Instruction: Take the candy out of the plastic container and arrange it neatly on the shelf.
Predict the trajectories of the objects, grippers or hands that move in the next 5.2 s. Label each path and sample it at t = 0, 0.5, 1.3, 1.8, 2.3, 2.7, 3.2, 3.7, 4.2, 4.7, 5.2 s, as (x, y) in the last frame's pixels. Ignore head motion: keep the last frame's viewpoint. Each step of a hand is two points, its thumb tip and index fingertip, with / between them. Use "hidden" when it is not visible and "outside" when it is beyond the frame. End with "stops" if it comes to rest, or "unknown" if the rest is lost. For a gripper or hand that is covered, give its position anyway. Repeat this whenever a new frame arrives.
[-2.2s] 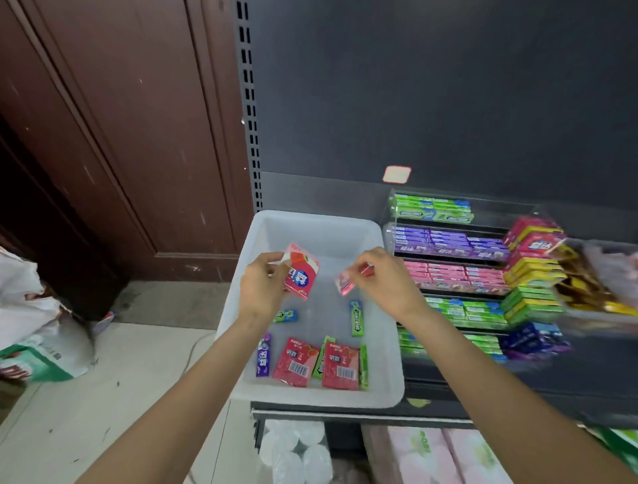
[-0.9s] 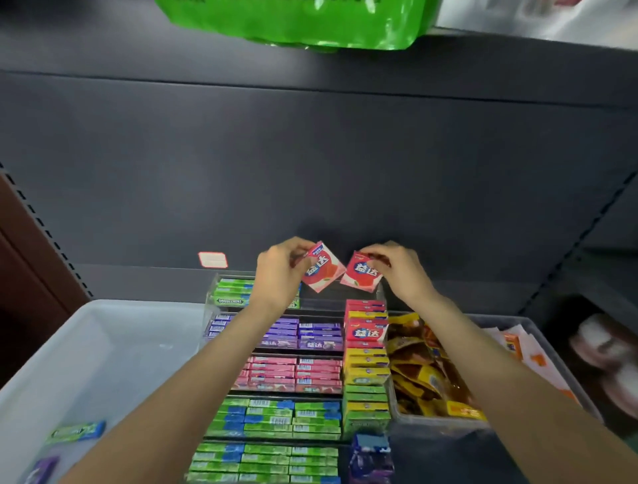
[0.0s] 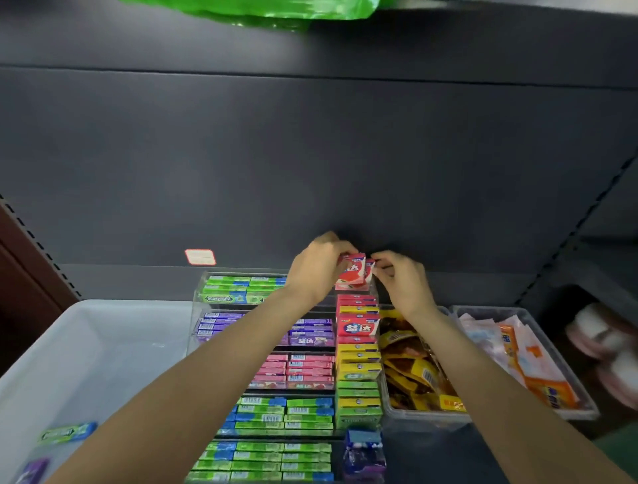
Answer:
red gum box: (369, 271) (355, 260) hidden hidden hidden hidden hidden hidden hidden hidden hidden
green and blue gum pack: (68, 433) (68, 433) (68, 433) (68, 433) (68, 433) (68, 433) (59, 424) (47, 393) (202, 305) (291, 281) (314, 293)
green gum pack: outside outside outside outside outside outside (87, 477) (58, 397) (223, 311) (334, 277) (338, 274)
left hand: (349, 257)/(356, 246) (337, 264)/(333, 250) (323, 273)/(322, 264) (101, 375)/(110, 369) (41, 462)/(71, 417) (46, 445)/(71, 423) (52, 430)/(57, 420) (53, 399)/(45, 387) (208, 314)/(209, 287) (294, 274)/(291, 270) (312, 287)/(310, 285)
right hand: (375, 268)/(372, 254) (366, 269)/(373, 263) (343, 278)/(348, 256) (152, 366)/(145, 354) (75, 481)/(106, 428) (97, 472)/(120, 437) (98, 446)/(120, 428) (83, 371)/(93, 382) (252, 292)/(248, 296) (348, 270)/(346, 270) (352, 265)/(352, 268)

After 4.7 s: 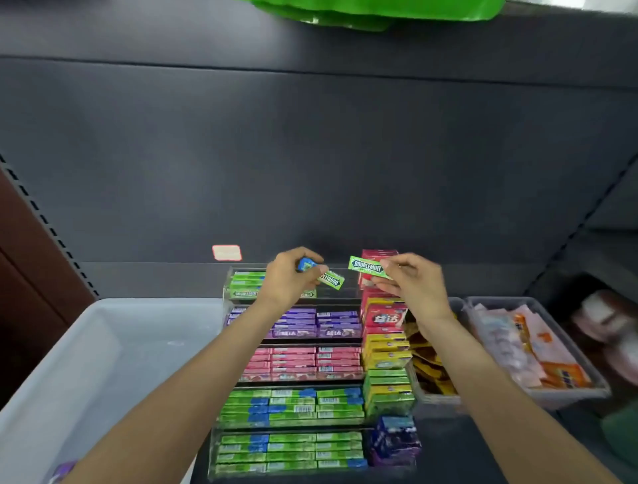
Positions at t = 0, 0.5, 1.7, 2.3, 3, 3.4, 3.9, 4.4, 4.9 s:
red gum box: outside outside outside outside outside outside outside outside (77, 405)
red gum box: outside outside outside outside outside outside outside (150, 482) (112, 415)
green and blue gum pack: (322, 273) (339, 286) (340, 292) stops
green gum pack: (370, 267) (372, 265) (361, 270) (340, 281) (343, 285) (336, 285) stops
left hand: (325, 267)/(322, 263) (339, 280)/(336, 278) (342, 259)/(348, 250) (325, 271)/(330, 271) (329, 275)/(332, 272) (261, 299)/(267, 292) (85, 460)/(98, 427) outside/(114, 437) (91, 393)/(80, 394)
right hand: (380, 261)/(379, 261) (383, 257)/(384, 259) (374, 261)/(372, 261) (368, 292)/(368, 278) (366, 292)/(365, 278) (291, 306)/(286, 296) (115, 449)/(130, 408) (151, 473)/(157, 434) (122, 394)/(126, 383)

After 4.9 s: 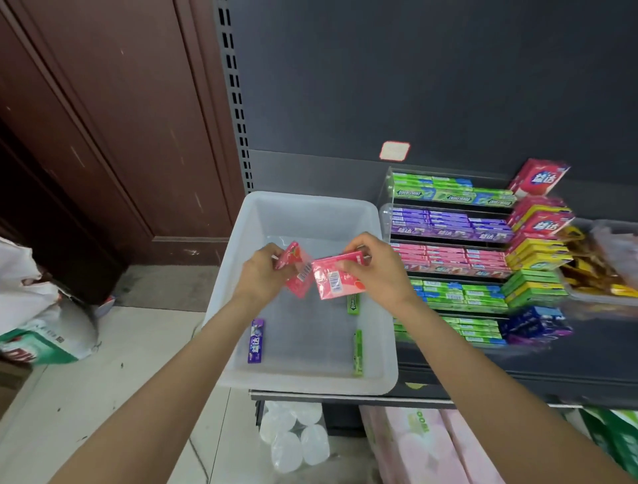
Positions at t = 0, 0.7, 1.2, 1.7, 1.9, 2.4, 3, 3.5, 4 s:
red gum box: (296, 268) (472, 198) (563, 188) (543, 167) (539, 164) (534, 169) (567, 171) (556, 175) (542, 186)
red gum box: (339, 275) (503, 197) (575, 169) (574, 172) (563, 175) (548, 182) hidden hidden hidden
left hand: (299, 262)/(290, 262) (472, 182)/(475, 191) (558, 169)/(550, 180) (533, 150)/(529, 155) (529, 150)/(528, 153) (527, 155)/(526, 159) (562, 145)/(558, 159) (521, 196)/(507, 186) (519, 200)/(505, 188)
right hand: (337, 262)/(343, 253) (486, 206)/(499, 177) (578, 192)/(603, 167) (592, 160)/(591, 156) (580, 163)/(578, 159) (567, 182)/(575, 167) (581, 182)/(573, 152) (572, 170)/(568, 157) (559, 179)/(555, 166)

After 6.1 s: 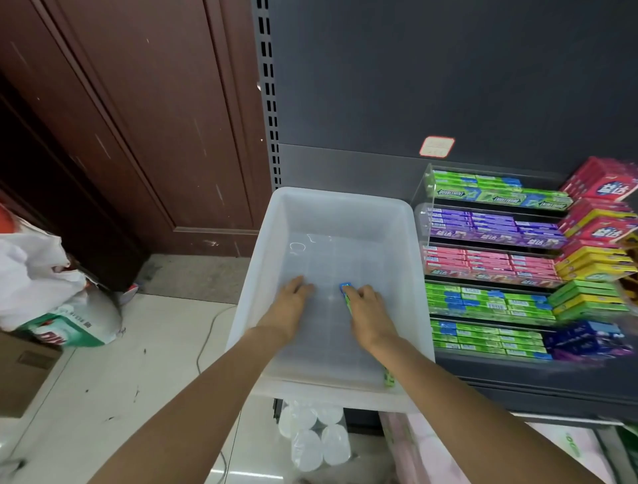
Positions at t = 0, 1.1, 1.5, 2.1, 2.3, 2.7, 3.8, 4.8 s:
purple gum pack: hidden (473, 214) (541, 186) (586, 171) (582, 169) (565, 212) (559, 212) (575, 215)
green and blue gum pack: (347, 294) (493, 219) (577, 200) (617, 166) (629, 167) (632, 179) outside outside
left hand: (305, 302)/(311, 281) (459, 204)/(449, 192) (519, 172)/(514, 159) (558, 165)/(545, 158) (555, 172)/(551, 159) (540, 214)/(541, 208) (540, 207)/(540, 199) (549, 211)/(567, 198)
right hand: (363, 315)/(345, 284) (483, 222)/(494, 216) (571, 197)/(588, 177) (624, 164)/(627, 159) (636, 164)/outside (635, 176)/outside outside outside

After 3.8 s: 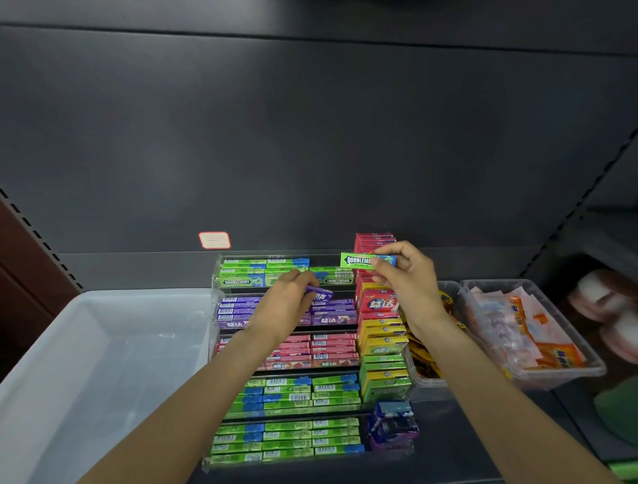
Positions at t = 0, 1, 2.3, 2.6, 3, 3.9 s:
purple gum pack: (320, 293) (345, 292) (333, 297) stops
green and blue gum pack: (368, 261) (374, 258) (328, 244) (332, 253) (337, 264) (338, 265)
left hand: (313, 288)/(317, 279) (327, 290)/(345, 274) (315, 246)/(319, 241) (316, 249)/(322, 244) (316, 259)/(330, 254) (314, 264)/(332, 252)
right hand: (373, 257)/(376, 252) (380, 253)/(384, 250) (364, 245)/(363, 228) (362, 260)/(365, 228) (364, 262)/(366, 225) (359, 259)/(364, 224)

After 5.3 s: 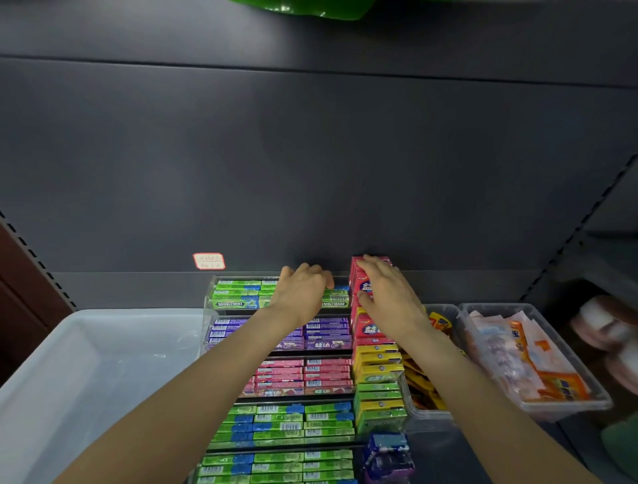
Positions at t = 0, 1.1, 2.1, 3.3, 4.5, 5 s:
green and blue gum pack: (337, 289) (334, 289) (312, 295) (312, 295) hidden hidden
green gum pack: hidden hidden outside (187, 368) (338, 281) (334, 284)
left hand: (310, 289)/(333, 274) (323, 294)/(329, 276) outside/(156, 461) (181, 357)/(171, 343) (319, 277)/(336, 267) (317, 284)/(326, 273)
right hand: (355, 285)/(357, 247) (358, 286)/(357, 249) outside/(165, 431) (198, 390)/(189, 385) (359, 279)/(359, 247) (358, 282)/(359, 248)

